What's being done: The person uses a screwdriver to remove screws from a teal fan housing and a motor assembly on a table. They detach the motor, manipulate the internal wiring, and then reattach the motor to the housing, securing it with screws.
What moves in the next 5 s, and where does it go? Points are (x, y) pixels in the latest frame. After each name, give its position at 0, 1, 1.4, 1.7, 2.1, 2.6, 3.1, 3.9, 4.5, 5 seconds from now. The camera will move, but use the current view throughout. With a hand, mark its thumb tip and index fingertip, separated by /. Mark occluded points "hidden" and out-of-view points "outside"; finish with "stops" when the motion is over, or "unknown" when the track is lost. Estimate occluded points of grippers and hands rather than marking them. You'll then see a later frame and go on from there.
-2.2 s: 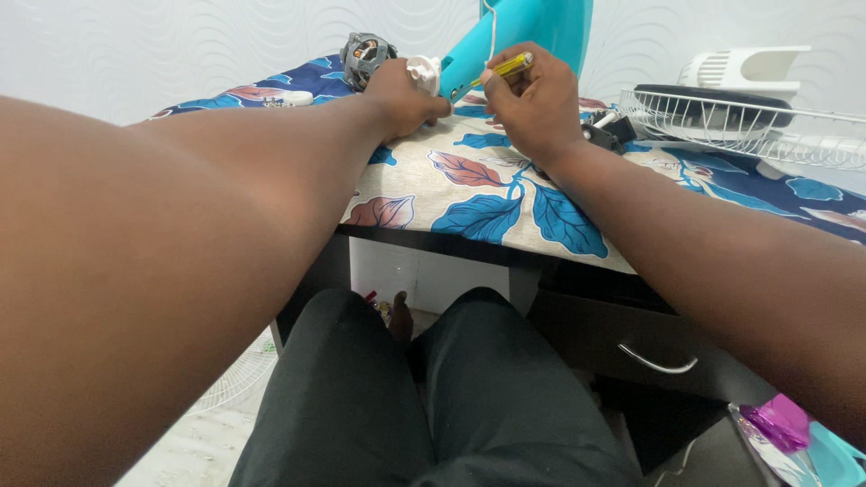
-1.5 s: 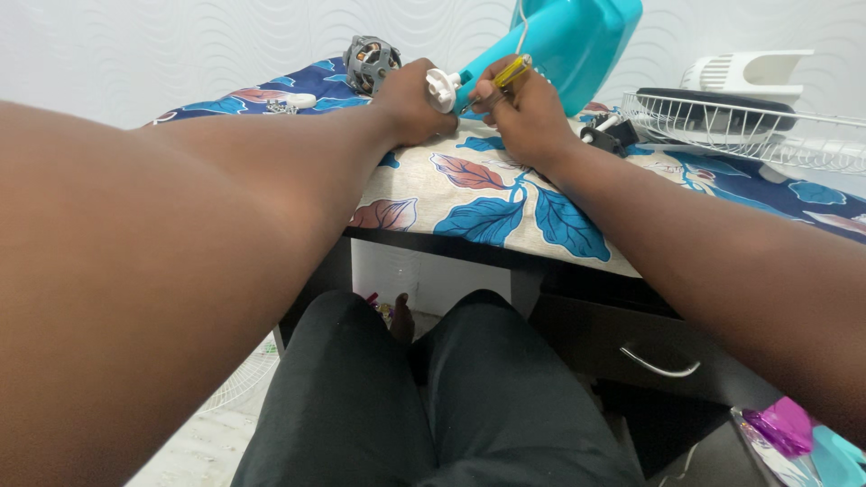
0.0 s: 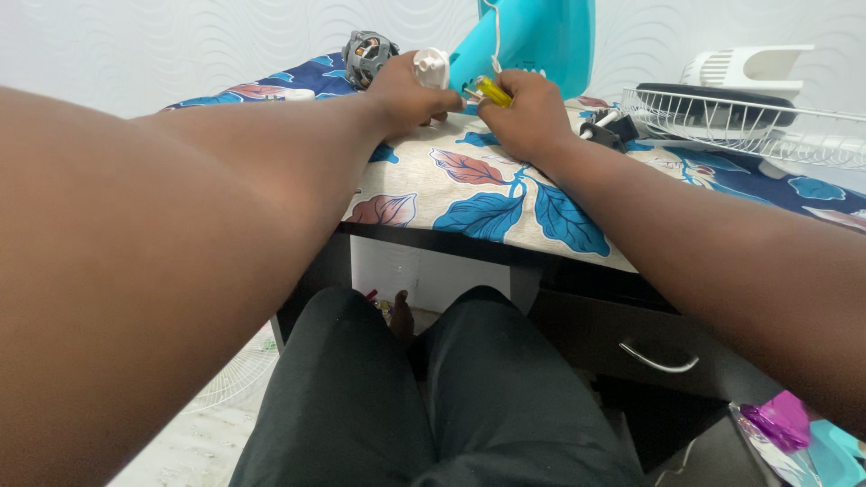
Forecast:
yellow screwdriver: (492, 92) (508, 84) (508, 83) (505, 83) (506, 85) (497, 94) (442, 94) (424, 91) (424, 88) (433, 81)
teal fan base housing: (528, 41) (568, 48) (563, 47) (561, 48) (565, 50) (568, 53) (567, 42) stops
white plastic neck joint: (430, 69) (452, 99) (447, 106) stops
long metal screw: hidden hidden hidden hidden hidden (422, 84) (407, 79) (403, 77) (400, 80) (408, 76)
left hand: (457, 109)/(444, 85) (479, 138)/(452, 106) (379, 39)/(384, 50) (408, 99)/(404, 93) (404, 113)/(394, 102) (412, 77)/(409, 77) (388, 84)/(387, 61) (396, 82)/(398, 69) (394, 62)/(397, 72) (401, 87)/(396, 78)
right hand: (482, 101)/(494, 93) (495, 92)/(511, 97) (496, 92)/(507, 97) (493, 92)/(505, 96) (491, 93)/(504, 98) (476, 95)/(492, 98) (421, 101)/(439, 95) (414, 95)/(422, 85) (415, 95)/(425, 94) (419, 88)/(425, 84)

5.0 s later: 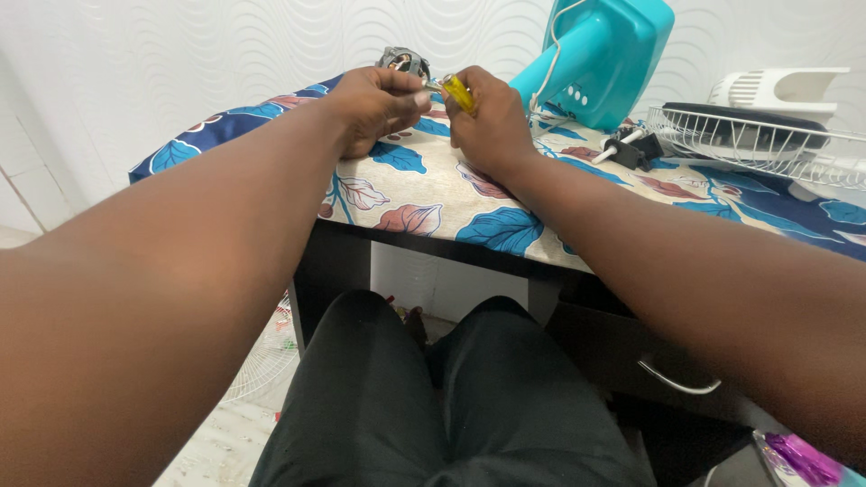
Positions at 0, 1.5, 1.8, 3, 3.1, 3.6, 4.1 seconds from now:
yellow screwdriver: (459, 93) (465, 92) (459, 96) (533, 67) (554, 72) (560, 84) (545, 89)
teal fan base housing: (597, 57) (597, 57) (597, 57) (597, 57) (597, 57) (578, 67) (587, 74)
left hand: (427, 98)/(422, 89) (437, 101)/(439, 101) (436, 94)/(439, 97) (337, 126)/(317, 105) (340, 119)/(320, 103) (491, 117)/(467, 110) (488, 128)/(466, 116)
right hand: (445, 100)/(451, 97) (452, 93)/(459, 85) (444, 97)/(454, 95) (519, 50)/(524, 69) (542, 62)/(542, 75) (535, 98)/(525, 110) (501, 89)/(498, 111)

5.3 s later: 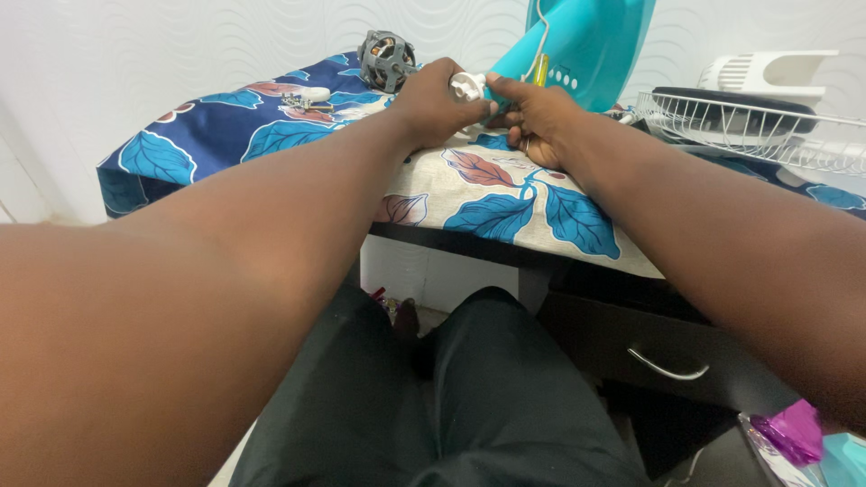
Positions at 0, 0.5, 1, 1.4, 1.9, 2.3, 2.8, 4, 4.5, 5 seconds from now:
teal fan base housing: (571, 47) (575, 45) (569, 45) (563, 41) (565, 42) (569, 42) (569, 41) (560, 42) (500, 43) (489, 36)
left hand: (490, 113)/(460, 86) (493, 113)/(459, 81) (491, 112)/(457, 81) (485, 102)/(458, 75) (486, 99)/(473, 69) (483, 92)/(475, 69) (476, 84)/(472, 65) (462, 69)/(467, 72) (466, 64)/(464, 69) (480, 58)/(467, 73)
right hand: (492, 75)/(491, 105) (496, 70)/(492, 101) (504, 65)/(497, 104) (503, 65)/(494, 101) (499, 71)/(498, 96) (501, 71)/(503, 89) (507, 71)/(508, 85) (508, 76)/(504, 89) (508, 98)/(522, 87) (511, 92)/(517, 84)

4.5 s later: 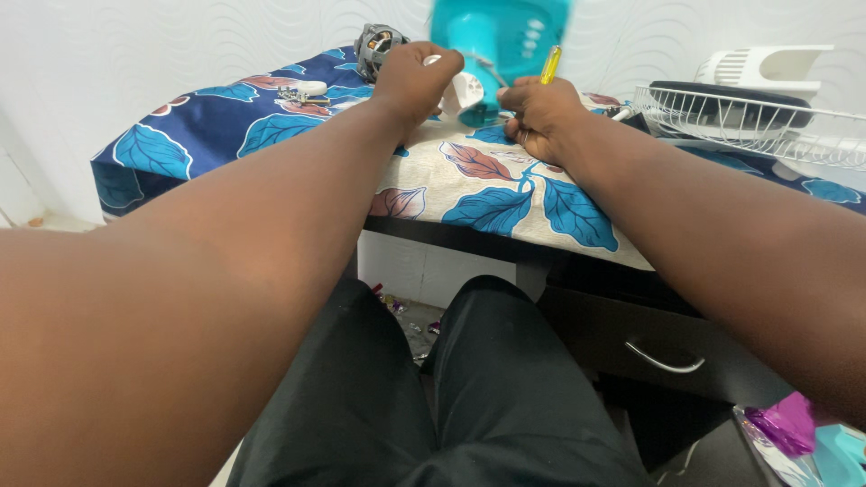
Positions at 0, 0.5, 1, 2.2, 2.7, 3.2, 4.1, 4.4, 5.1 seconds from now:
yellow screwdriver: (549, 66) (550, 62) (531, 57) (589, 55) (579, 57) (571, 55) (533, 34) (520, 34) (523, 31)
teal fan base housing: (492, 38) (482, 31) (482, 31) (497, 45) (497, 48) (496, 49) (528, 38) (524, 41) (519, 30)
white plastic neck joint: (460, 91) (464, 90) (469, 80) (543, 95) (543, 103) (557, 93) (582, 74) stops
grey metal fan motor: (379, 51) (379, 51) (379, 51) (379, 51) (379, 51) (379, 51) (379, 51) (379, 51) (393, 21)
left hand: (459, 59)/(457, 64) (473, 53)/(460, 68) (473, 46)/(448, 60) (450, 96)/(433, 100) (452, 99)/(445, 100) (460, 97)/(443, 94) (469, 79)/(451, 88) (458, 79)/(442, 67) (421, 50)/(383, 44)
right hand: (501, 94)/(515, 83) (504, 87)/(510, 80) (489, 72)/(491, 79) (553, 69)/(566, 72) (563, 74)/(573, 72) (560, 74)/(571, 74) (510, 39)/(500, 64) (501, 38)/(486, 79) (491, 53)/(495, 67)

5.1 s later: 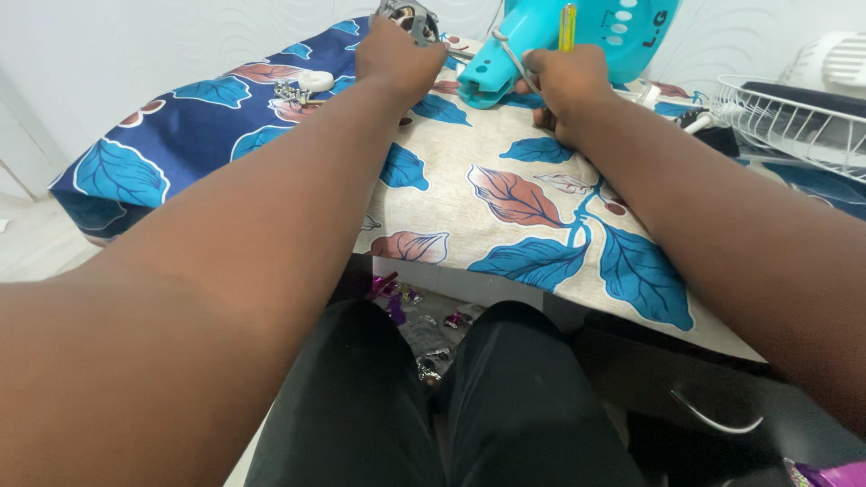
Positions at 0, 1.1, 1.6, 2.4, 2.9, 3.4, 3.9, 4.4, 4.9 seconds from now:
teal fan base housing: (562, 30) (558, 13) outside stops
left hand: (441, 47)/(396, 37) (429, 46)/(398, 58) (423, 54)/(402, 68) (427, 55)/(405, 73) (409, 57)/(413, 77) (424, 51)/(391, 62) (412, 93)/(421, 77) (417, 55)/(412, 67) (436, 59)/(413, 63)
right hand: (526, 57)/(528, 73) (539, 41)/(542, 58) (539, 39)/(534, 56) (536, 41)/(530, 59) (535, 43)/(531, 61) stops

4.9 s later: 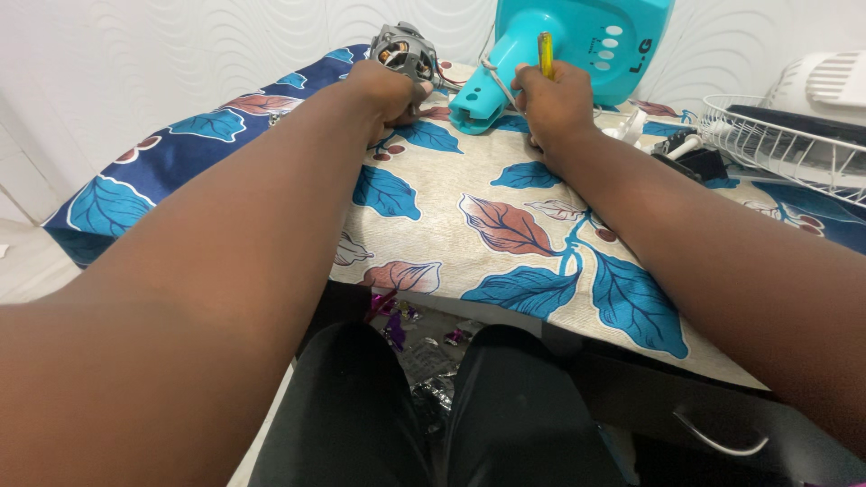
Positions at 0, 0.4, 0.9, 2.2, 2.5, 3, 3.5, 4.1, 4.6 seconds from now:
yellow screwdriver: (545, 55) (546, 57) (545, 58) (482, 17) (462, 9) (470, 12) (437, 26) (492, 32) (527, 60)
grey metal fan motor: (403, 53) (387, 40) (411, 19) (423, 43) (404, 46) (416, 63) (420, 73) (431, 75) (429, 73)
left hand: (429, 85)/(408, 89) (425, 84)/(406, 91) (429, 86)/(405, 70) (384, 75)/(379, 67) (366, 68)/(369, 72) (375, 76)/(378, 79) (379, 65)/(385, 67) (422, 60)/(397, 61) (449, 90)/(394, 50)
right hand: (520, 70)/(516, 87) (520, 69)/(516, 86) (518, 69)/(516, 88) (449, 17)/(459, 40) (440, 16)/(439, 46) (449, 37)/(456, 55) (403, 64)/(442, 66) (463, 63)/(471, 55) (503, 74)/(516, 88)

